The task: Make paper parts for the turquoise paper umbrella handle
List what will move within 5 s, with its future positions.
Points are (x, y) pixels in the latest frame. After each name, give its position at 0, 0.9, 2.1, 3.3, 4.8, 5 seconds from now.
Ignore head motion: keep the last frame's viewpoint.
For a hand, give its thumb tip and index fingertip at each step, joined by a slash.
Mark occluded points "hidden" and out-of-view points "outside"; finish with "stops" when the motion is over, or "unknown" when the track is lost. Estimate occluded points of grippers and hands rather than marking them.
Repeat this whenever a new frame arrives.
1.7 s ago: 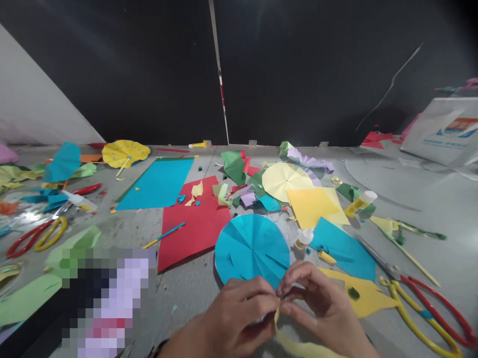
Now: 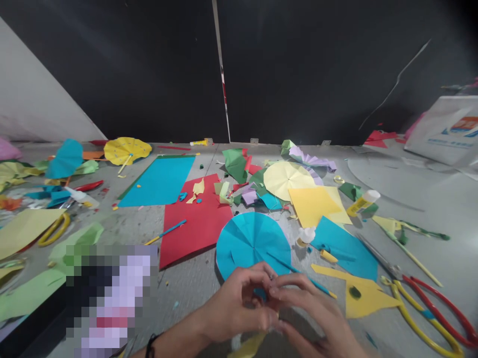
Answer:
pale yellow paper strip: (254, 342) (291, 304) (293, 300) (296, 307) (301, 317) (304, 311)
left hand: (281, 332)/(270, 310) (283, 299)/(272, 297) (281, 287)/(275, 288) (286, 307)/(271, 296) (288, 321)/(278, 303) (293, 321)/(282, 307)
right hand: (279, 316)/(269, 299) (286, 298)/(276, 293) (288, 297)/(277, 287) (290, 297)/(275, 294) (288, 301)/(278, 306) (287, 298)/(284, 302)

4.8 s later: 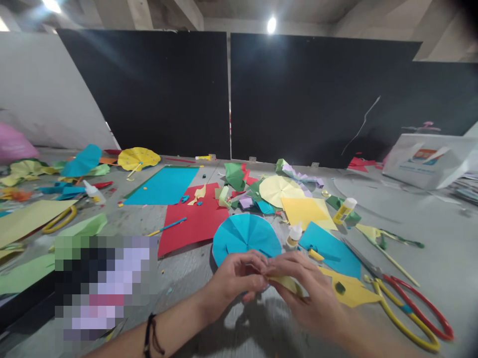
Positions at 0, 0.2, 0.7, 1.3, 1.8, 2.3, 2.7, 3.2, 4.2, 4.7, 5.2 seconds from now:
pale yellow paper strip: (285, 283) (289, 281) (294, 285) (289, 293) (286, 306) (288, 307) (287, 311) (287, 307) (285, 316) (283, 308) (281, 308)
left hand: (274, 282)/(267, 278) (278, 285)/(271, 282) (279, 282)/(272, 280) (277, 294)/(270, 290) (273, 307)/(263, 301) (271, 305)/(261, 297) (268, 306)/(268, 298) (271, 306)/(261, 305) (270, 319)/(263, 310) (272, 301)/(270, 299) (272, 306)/(262, 307)
right hand: (275, 276)/(266, 272) (275, 276)/(272, 273) (279, 276)/(278, 274) (274, 287)/(271, 283) (274, 301)/(265, 291) (275, 297)/(263, 291) (277, 303)/(263, 296) (275, 300)/(263, 296) (279, 306)/(264, 303) (278, 300)/(268, 291) (278, 304)/(263, 296)

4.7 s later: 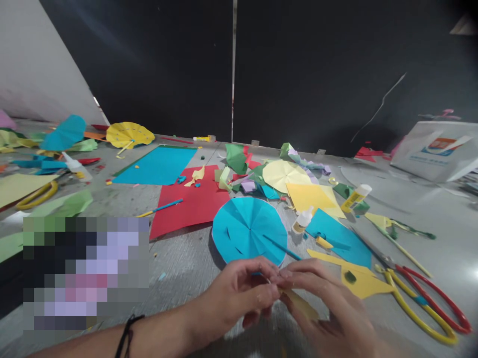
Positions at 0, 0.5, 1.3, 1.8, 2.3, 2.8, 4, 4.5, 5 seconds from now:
pale yellow paper strip: (297, 301) (295, 302) (291, 297) (292, 302) (287, 295) (290, 293) (288, 290) (283, 294) (277, 289)
left hand: (285, 294)/(280, 290) (286, 300)/(271, 299) (286, 296)/(277, 287) (287, 301)/(276, 293) (285, 302)/(271, 291) (287, 293)/(284, 288) (287, 293)/(282, 284) (284, 305)/(278, 288) (285, 299)/(273, 287)
right hand: (289, 291)/(278, 282) (289, 295)/(274, 288) (287, 290)/(274, 281) (288, 296)/(279, 290) (292, 287)/(281, 273) (289, 284)/(282, 273) (285, 290)/(279, 283) (285, 293)/(274, 287) (291, 287)/(282, 283)

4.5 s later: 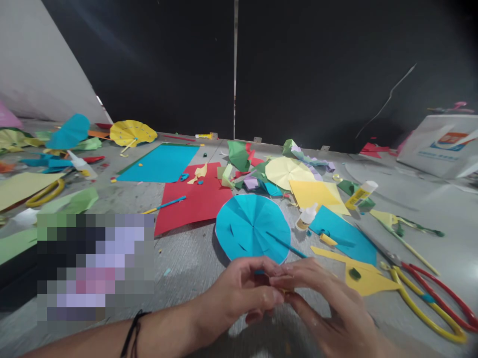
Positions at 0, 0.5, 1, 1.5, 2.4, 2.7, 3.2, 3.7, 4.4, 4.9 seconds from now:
pale yellow paper strip: (287, 290) (282, 285) (284, 287) (283, 292) (281, 278) (280, 274) (279, 273) (280, 275) (280, 275) (274, 264)
left hand: (289, 302)/(282, 285) (289, 295)/(277, 284) (290, 290)/(286, 287) (290, 304)/(278, 289) (293, 283)/(280, 274) (288, 286)/(281, 275) (282, 284)/(281, 280) (283, 283)/(282, 278) (284, 284)/(283, 277) (288, 276)/(275, 266)
right hand: (290, 290)/(278, 283) (295, 284)/(286, 279) (294, 286)/(287, 279) (289, 295)/(280, 284) (303, 285)/(288, 273) (302, 266)/(292, 268) (297, 271)/(291, 277) (304, 284)/(305, 291) (304, 287)/(302, 293) (288, 290)/(290, 274)

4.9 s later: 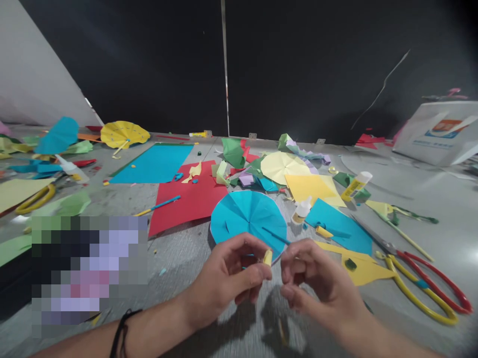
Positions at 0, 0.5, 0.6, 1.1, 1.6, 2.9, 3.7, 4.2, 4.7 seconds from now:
pale yellow paper strip: (267, 259) (271, 262) (271, 261) (269, 256) (268, 256) (272, 276) (270, 281) stops
left hand: (280, 270)/(269, 261) (282, 271)/(274, 258) (280, 269)/(275, 258) (278, 262)/(272, 254) (277, 259)/(270, 254) (279, 290)/(272, 273) (268, 301)/(272, 279) stops
right hand: (281, 283)/(283, 267) (275, 287)/(273, 266) (273, 289)/(271, 267) (271, 298)/(271, 277) (271, 292)/(271, 274) (276, 288)/(273, 268) (274, 294)/(274, 274) stops

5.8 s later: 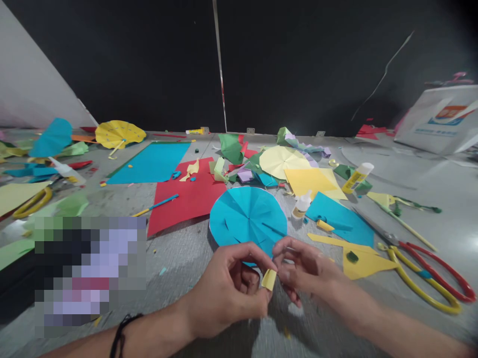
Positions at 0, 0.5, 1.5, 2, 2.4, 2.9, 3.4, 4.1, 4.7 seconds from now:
pale yellow paper strip: (269, 279) (267, 267) (268, 280) (266, 273) (271, 290) (275, 294) (274, 287) (279, 288) (277, 308)
left hand: (270, 301)/(270, 276) (276, 283)/(269, 262) (267, 299)/(273, 278) (269, 298)/(270, 272) (279, 316)/(272, 294) (293, 323)/(276, 290) (287, 300)/(271, 281) (285, 297)/(275, 282) (285, 347)/(276, 299)
right hand: (279, 268)/(275, 261) (277, 276)/(273, 261) (272, 288)/(273, 274) (276, 265)/(277, 264) (277, 292)/(260, 284) (277, 283)/(274, 293) (280, 289)/(272, 289) (278, 289)/(277, 290) (279, 294)/(277, 304)

